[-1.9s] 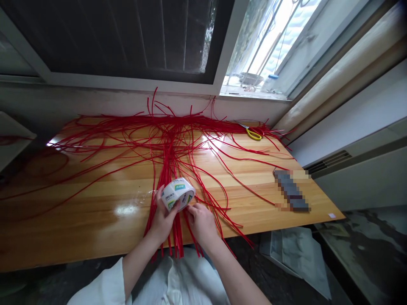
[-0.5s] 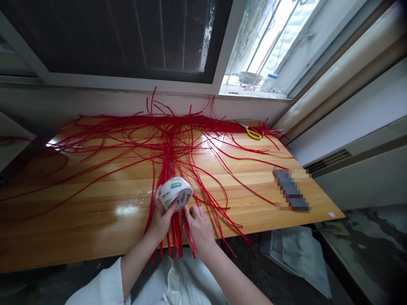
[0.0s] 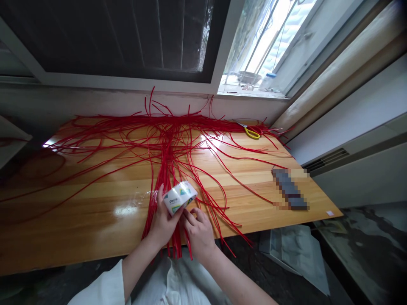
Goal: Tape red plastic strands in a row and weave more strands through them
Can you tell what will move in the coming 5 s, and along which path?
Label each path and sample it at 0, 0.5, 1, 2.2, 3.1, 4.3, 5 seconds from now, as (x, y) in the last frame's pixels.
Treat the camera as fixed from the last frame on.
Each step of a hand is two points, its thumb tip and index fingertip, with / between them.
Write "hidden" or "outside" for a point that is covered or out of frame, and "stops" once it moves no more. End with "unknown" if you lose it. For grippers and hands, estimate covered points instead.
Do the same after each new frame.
roll of clear tape: (180, 197) (192, 187) (189, 187) (178, 185) (185, 182) (181, 183) (181, 184)
left hand: (181, 206)/(162, 185) (181, 216)/(174, 188) (180, 210)/(176, 191) (179, 216)/(181, 199) (177, 217)/(172, 193) (180, 215)/(176, 197) (176, 218)/(177, 198)
right hand: (184, 222)/(178, 214) (203, 199)/(205, 188) (201, 185)/(197, 176) (188, 178)/(181, 166) (197, 178)/(191, 166) (194, 179)/(187, 166) (194, 180)/(187, 167)

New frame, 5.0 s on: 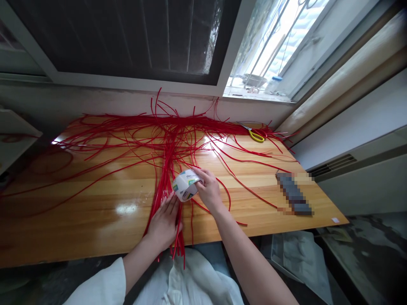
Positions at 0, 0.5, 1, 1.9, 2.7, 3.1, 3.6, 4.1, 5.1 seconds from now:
roll of clear tape: (186, 185) (190, 187) (185, 187) (174, 187) (170, 187) stops
row of red plastic strands: (166, 185) (166, 185) (166, 185) (171, 210) (171, 212) stops
red plastic strand: hidden hidden hidden hidden (187, 183) (201, 187) (188, 187) stops
left hand: (179, 219)/(181, 199) (179, 223)/(181, 196) (179, 230)/(181, 201) (179, 195)/(174, 186) (170, 190)/(171, 187) stops
right hand: (198, 181)/(192, 168) (203, 185)/(194, 169) (195, 185)/(188, 172) (179, 186)/(172, 171) (182, 185)/(185, 189) (194, 182)/(196, 183) (183, 185)/(181, 184) (183, 181)/(186, 182) (183, 184)/(181, 184)

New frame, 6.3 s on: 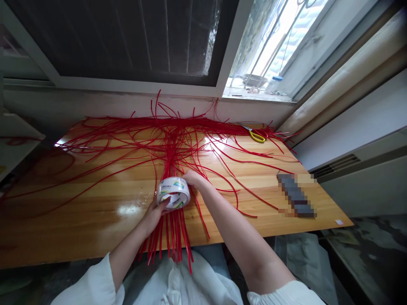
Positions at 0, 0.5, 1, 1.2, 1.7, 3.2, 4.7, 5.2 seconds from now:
roll of clear tape: (173, 193) (175, 193) (187, 196) (191, 200) (191, 199) (182, 196) hidden hidden
row of red plastic strands: (170, 216) (170, 216) (169, 186) (169, 186) (169, 186) (169, 186) hidden hidden
red plastic strand: (193, 191) (192, 195) (197, 218) hidden hidden hidden hidden hidden
red plastic strand: hidden hidden hidden hidden hidden hidden (195, 207) (187, 215)
left hand: (170, 196)/(170, 192) (173, 197)/(171, 190) (181, 208)/(177, 197) (181, 208)/(179, 197) (183, 211)/(182, 194) (184, 212)/(184, 194) unknown

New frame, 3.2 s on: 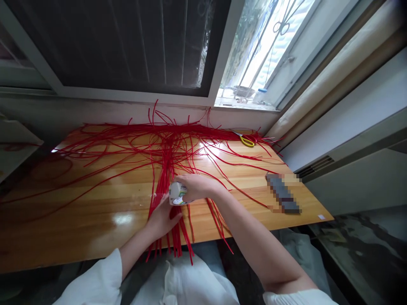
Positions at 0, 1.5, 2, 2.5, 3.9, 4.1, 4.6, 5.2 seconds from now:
row of red plastic strands: (165, 186) hidden hidden (173, 215) stops
red plastic strand: hidden (191, 206) (183, 214) (180, 215) hidden hidden hidden hidden
red plastic strand: hidden hidden hidden hidden (204, 190) (201, 185) (188, 175) (182, 175)
right hand: (183, 200)/(175, 187) (194, 210)/(191, 206) (185, 216)/(181, 207) (183, 216)/(180, 210) (204, 190)/(205, 191) (199, 177)/(203, 180) (185, 175)/(189, 175) (181, 175)/(183, 175)

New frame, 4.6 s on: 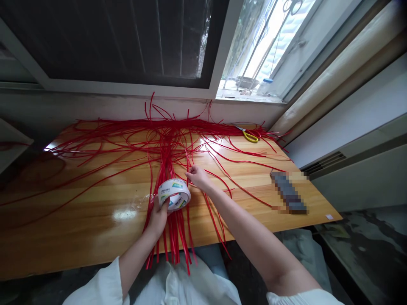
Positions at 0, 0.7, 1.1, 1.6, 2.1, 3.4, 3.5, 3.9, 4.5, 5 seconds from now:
roll of clear tape: (174, 195) (174, 195) (179, 198) (184, 195) (184, 193) (174, 195) (174, 195) (174, 196) (176, 196) (179, 197)
row of red plastic strands: (172, 218) (173, 218) (166, 182) (165, 181) (165, 182) (172, 218) (172, 218) stops
red plastic strand: (188, 175) (182, 175) (180, 175) hidden hidden hidden hidden hidden hidden hidden
red plastic strand: hidden hidden hidden hidden (202, 183) (198, 216) (198, 217) (186, 219) stops
left hand: (170, 195)/(165, 191) (170, 196)/(164, 191) (176, 203)/(168, 193) (182, 200)/(172, 192) (182, 195)/(173, 191) (169, 198)/(168, 192) (169, 198)/(167, 191) (169, 198)/(166, 191) (171, 198)/(168, 193) (175, 201)/(170, 194)
right hand: (185, 175)/(189, 175) (181, 174)/(183, 175) (179, 176)/(181, 176) (189, 172)/(190, 174) (203, 186)/(204, 184) (201, 215)/(198, 227) (202, 216)/(200, 226) (188, 218)/(188, 225) (189, 223)/(188, 231) (189, 223)/(188, 231)

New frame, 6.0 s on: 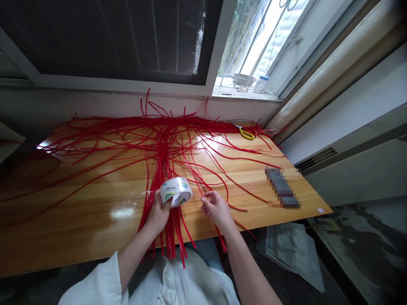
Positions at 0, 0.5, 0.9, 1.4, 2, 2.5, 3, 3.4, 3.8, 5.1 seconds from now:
red plastic strand: (203, 197) (189, 203) (187, 207) (183, 212) (182, 214) (187, 209) (183, 212) (182, 211) (181, 213) hidden
right hand: (202, 198)/(202, 198) (186, 204)/(184, 202) (190, 209)/(187, 203) (183, 213)/(178, 212) (185, 210)/(187, 206) (189, 212)/(186, 211) (185, 209)/(180, 209) (185, 208)/(182, 208) (184, 209)/(180, 210) (216, 202)/(217, 200)

